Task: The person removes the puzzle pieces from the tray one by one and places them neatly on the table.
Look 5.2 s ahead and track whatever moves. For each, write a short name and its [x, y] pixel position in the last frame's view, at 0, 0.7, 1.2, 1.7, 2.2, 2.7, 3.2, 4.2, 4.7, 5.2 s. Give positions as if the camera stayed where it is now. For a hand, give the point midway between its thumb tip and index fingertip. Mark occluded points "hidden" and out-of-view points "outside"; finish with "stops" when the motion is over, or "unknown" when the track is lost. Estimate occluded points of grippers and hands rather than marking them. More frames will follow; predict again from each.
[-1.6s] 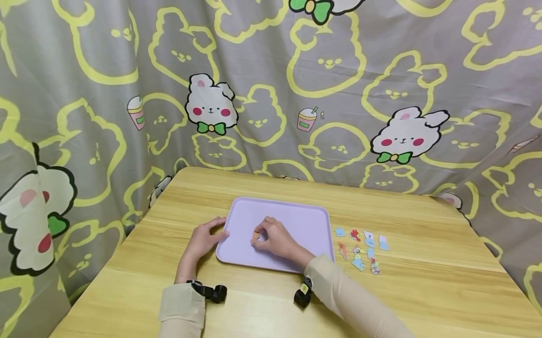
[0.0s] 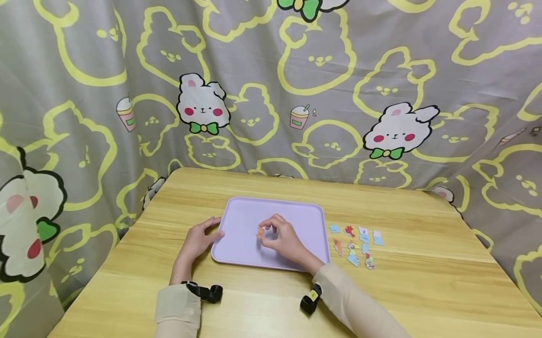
orange puzzle piece: [260, 232] [278, 232] [288, 232] [302, 233] [318, 235] [334, 239] [348, 244] [374, 251] [381, 254] [381, 254]
right hand: [258, 234] [276, 234] [286, 234] [301, 236] [317, 238] [333, 242] [348, 246] [376, 255] [383, 258] [380, 259]

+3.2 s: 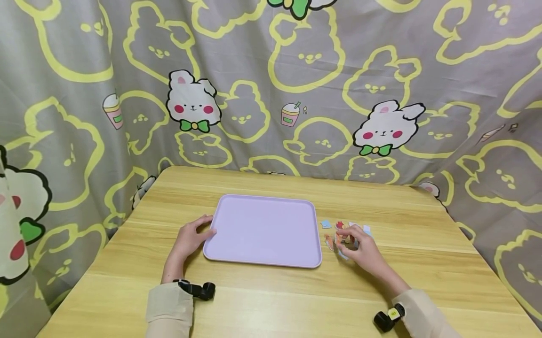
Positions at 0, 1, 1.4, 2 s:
orange puzzle piece: [339, 238] [364, 245] [370, 248] [371, 248]
right hand: [338, 241] [366, 249] [372, 252] [370, 253]

